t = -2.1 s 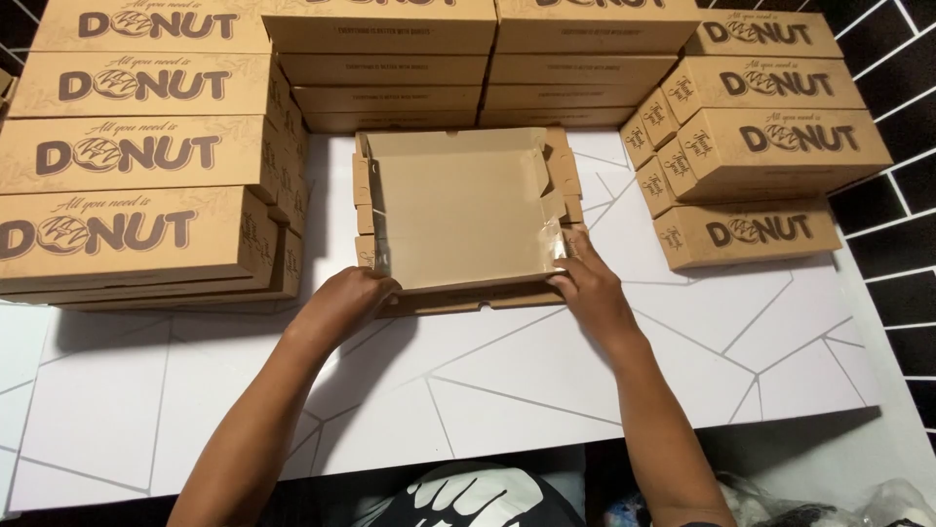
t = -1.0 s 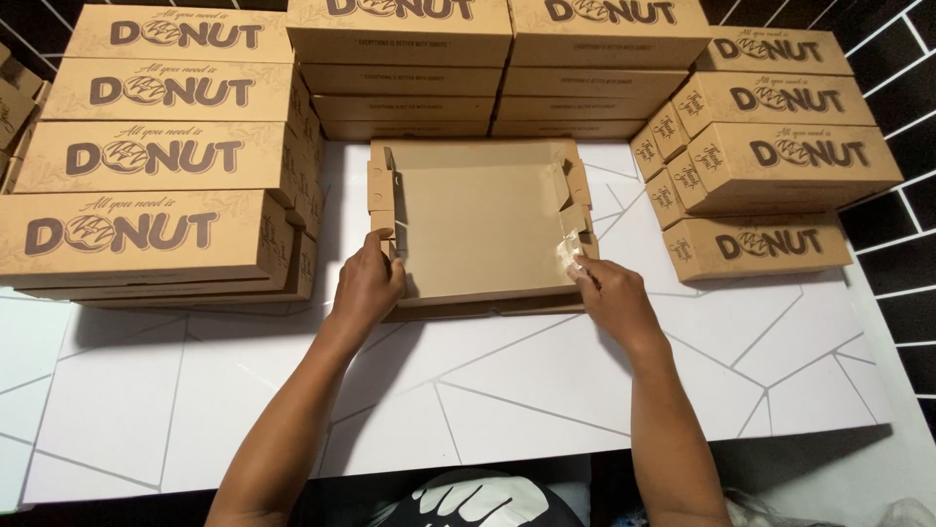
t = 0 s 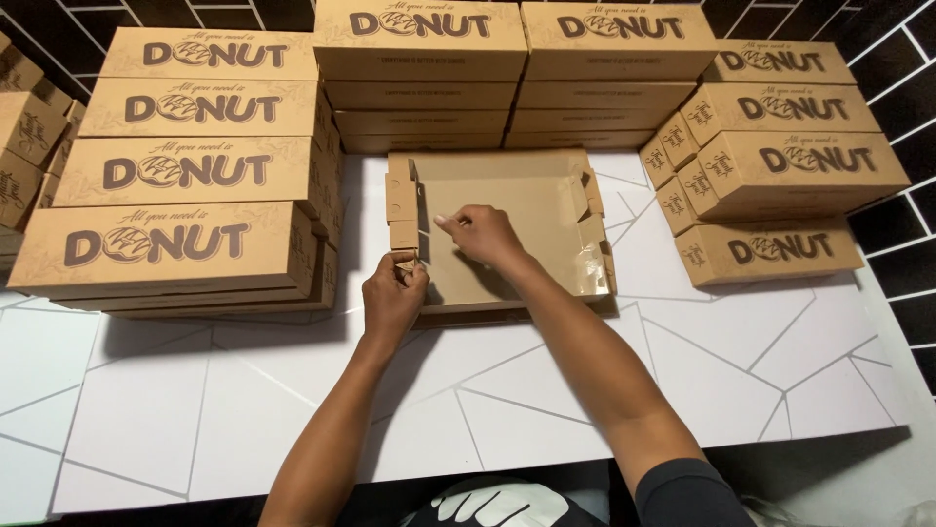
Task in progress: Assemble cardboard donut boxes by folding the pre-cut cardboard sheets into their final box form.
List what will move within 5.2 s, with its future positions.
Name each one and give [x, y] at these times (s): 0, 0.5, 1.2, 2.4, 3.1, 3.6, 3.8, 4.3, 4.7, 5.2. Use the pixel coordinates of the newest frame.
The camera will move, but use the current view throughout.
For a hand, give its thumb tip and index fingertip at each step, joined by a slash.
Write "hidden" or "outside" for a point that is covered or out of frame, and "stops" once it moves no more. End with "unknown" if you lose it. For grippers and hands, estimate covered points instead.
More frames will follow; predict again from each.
brown cardboard donut box: [507, 228] [506, 227] [519, 247] [517, 255] [517, 252] [518, 252] [514, 239] [490, 190] [493, 203] [494, 207]
left hand: [416, 270]/[411, 260] [414, 271]/[411, 263] [412, 259]/[415, 268] [412, 263]/[415, 268] [414, 262]/[414, 269] [422, 265]/[421, 261] [409, 257]/[411, 259] [436, 255]/[446, 263] [447, 284]/[455, 268] [460, 280]/[459, 274]
right hand: [445, 222]/[451, 226] [423, 226]/[425, 244] [425, 272]/[431, 276] [442, 275]/[454, 278] [438, 275]/[448, 276] [417, 290]/[437, 292] [424, 299]/[440, 290] [485, 291]/[471, 277] [494, 284]/[489, 270] [496, 282]/[510, 277]

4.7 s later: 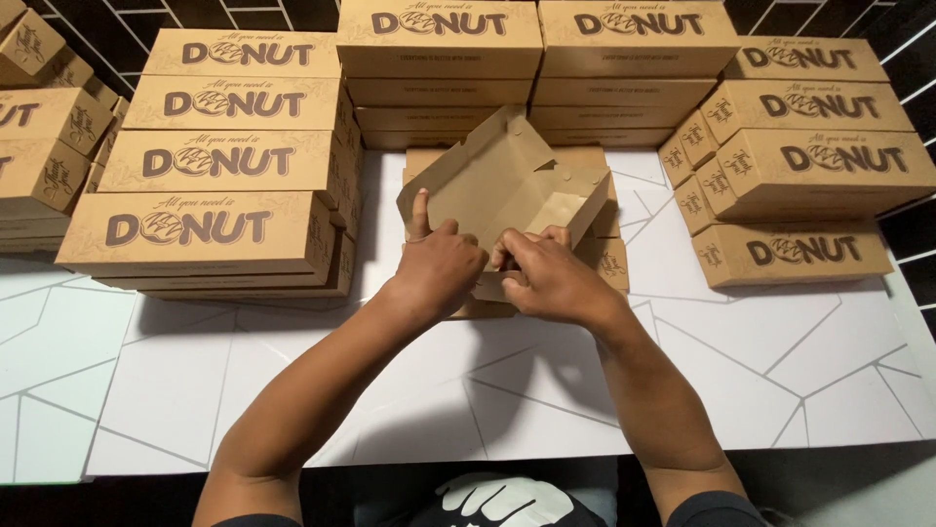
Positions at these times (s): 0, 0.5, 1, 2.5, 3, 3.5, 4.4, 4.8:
brown cardboard donut box: [507, 202] [508, 206] [510, 205] [528, 207] [515, 224] [502, 254] [484, 233] [484, 229]
left hand: [461, 281]/[469, 266] [473, 277]/[473, 272] [474, 283]/[478, 277] [464, 280]/[468, 276] [434, 271]/[438, 273] [425, 276]/[426, 284] [553, 324]/[514, 311] [553, 320]/[542, 277]
right hand: [506, 281]/[501, 268] [508, 279]/[522, 275] [516, 285]/[528, 272] [501, 305]/[508, 290] [531, 293]/[529, 285] [575, 292]/[576, 288] [576, 255]/[577, 231] [573, 266]/[566, 237]

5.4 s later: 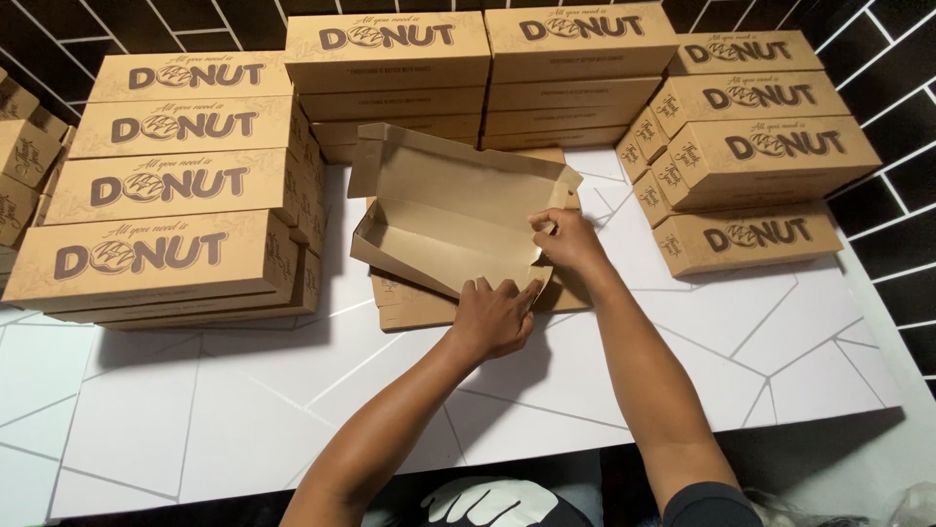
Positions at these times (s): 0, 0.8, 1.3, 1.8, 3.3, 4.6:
brown cardboard donut box: [461, 220] [458, 234] [455, 257] stops
left hand: [528, 319]/[533, 286] [537, 282]/[531, 277] [537, 276]/[519, 292] [533, 261]/[515, 276] stops
right hand: [540, 239]/[529, 223] [567, 245]/[546, 229] [560, 288]/[564, 251] [542, 276]/[567, 271] [546, 266]/[552, 275] [542, 259]/[550, 270]

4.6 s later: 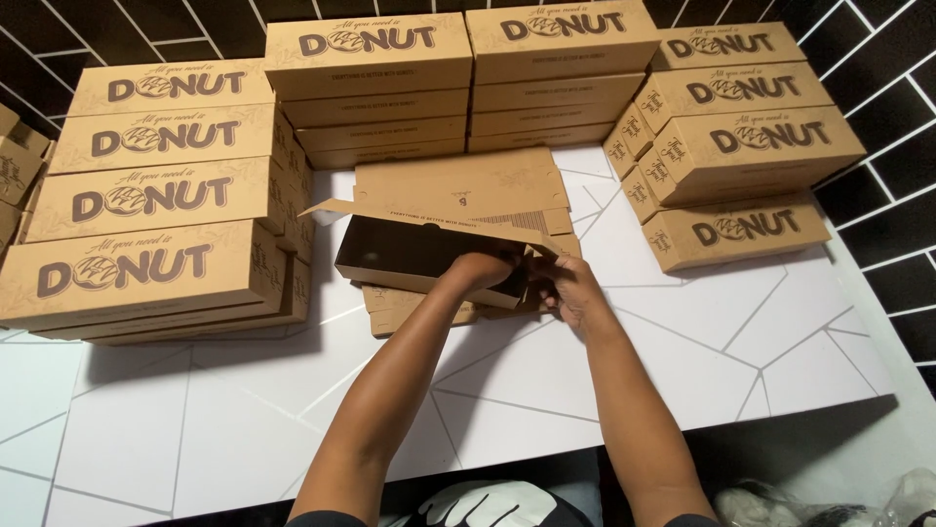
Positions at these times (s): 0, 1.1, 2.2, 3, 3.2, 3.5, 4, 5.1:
brown cardboard donut box: [439, 253] [466, 208] [454, 222] [478, 265] [468, 264] stops
left hand: [519, 259]/[502, 268] [515, 286]/[506, 288] [519, 276]/[511, 279] [401, 257]/[402, 261] [377, 236]/[374, 247] [377, 223]/[368, 234] [367, 239]/[366, 250] [366, 269]/[371, 276]
right hand: [524, 259]/[533, 269] [537, 228]/[541, 245] [538, 237]/[551, 269] [565, 266]/[565, 264] [561, 263]/[563, 260] [560, 254]/[561, 258] [555, 242]/[557, 246] [552, 256]/[557, 259]

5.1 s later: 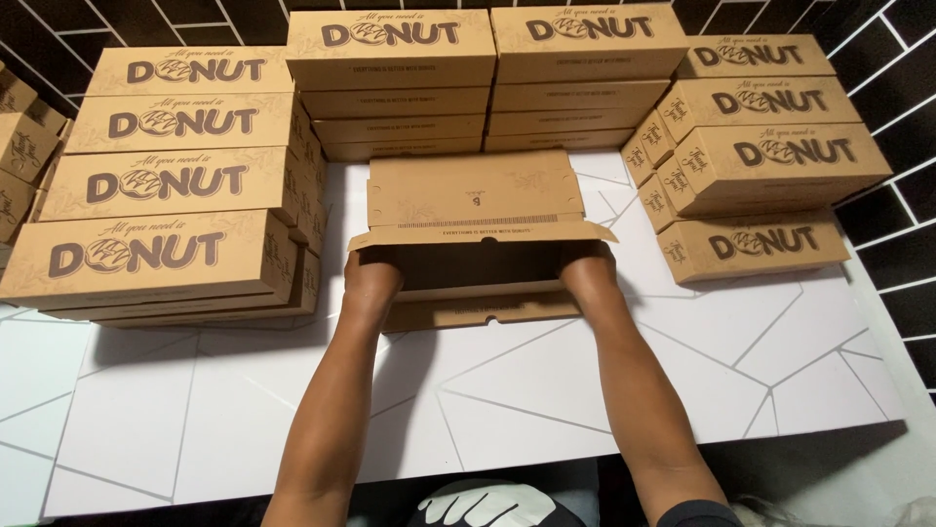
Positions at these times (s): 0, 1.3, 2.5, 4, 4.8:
left hand: [384, 260]/[387, 267] [394, 258]/[389, 241] [440, 283]/[444, 253] stops
right hand: [570, 256]/[574, 260] [569, 265]/[574, 241] [468, 282]/[465, 258] [525, 275]/[525, 261] [516, 273]/[518, 246]

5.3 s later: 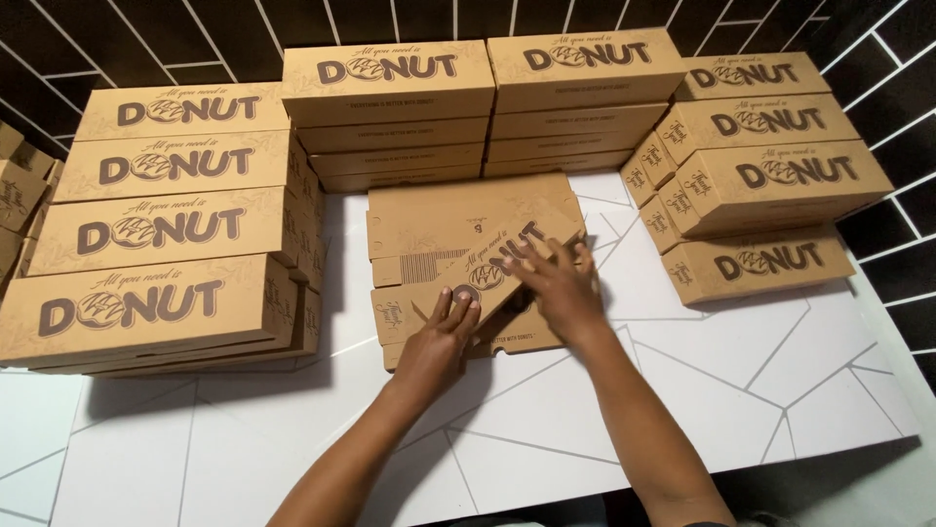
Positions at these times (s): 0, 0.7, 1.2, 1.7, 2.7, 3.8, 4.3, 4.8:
brown cardboard donut box: [497, 272] [508, 277] [511, 265] [505, 259] [507, 247] [516, 255] [519, 251] [522, 248]
left hand: [473, 341]/[476, 307] [470, 353]/[466, 307] [483, 356]/[470, 300] [453, 345]/[469, 297] [441, 314]/[451, 299] [450, 299]/[455, 280] [462, 306]/[456, 281] [463, 309]/[460, 280]
right hand: [543, 293]/[510, 271] [514, 317]/[499, 301] [518, 328]/[537, 287] [480, 356]/[528, 289] [476, 317]/[503, 273] [479, 272]/[484, 293] [467, 267]/[472, 291] [464, 270]/[471, 294]

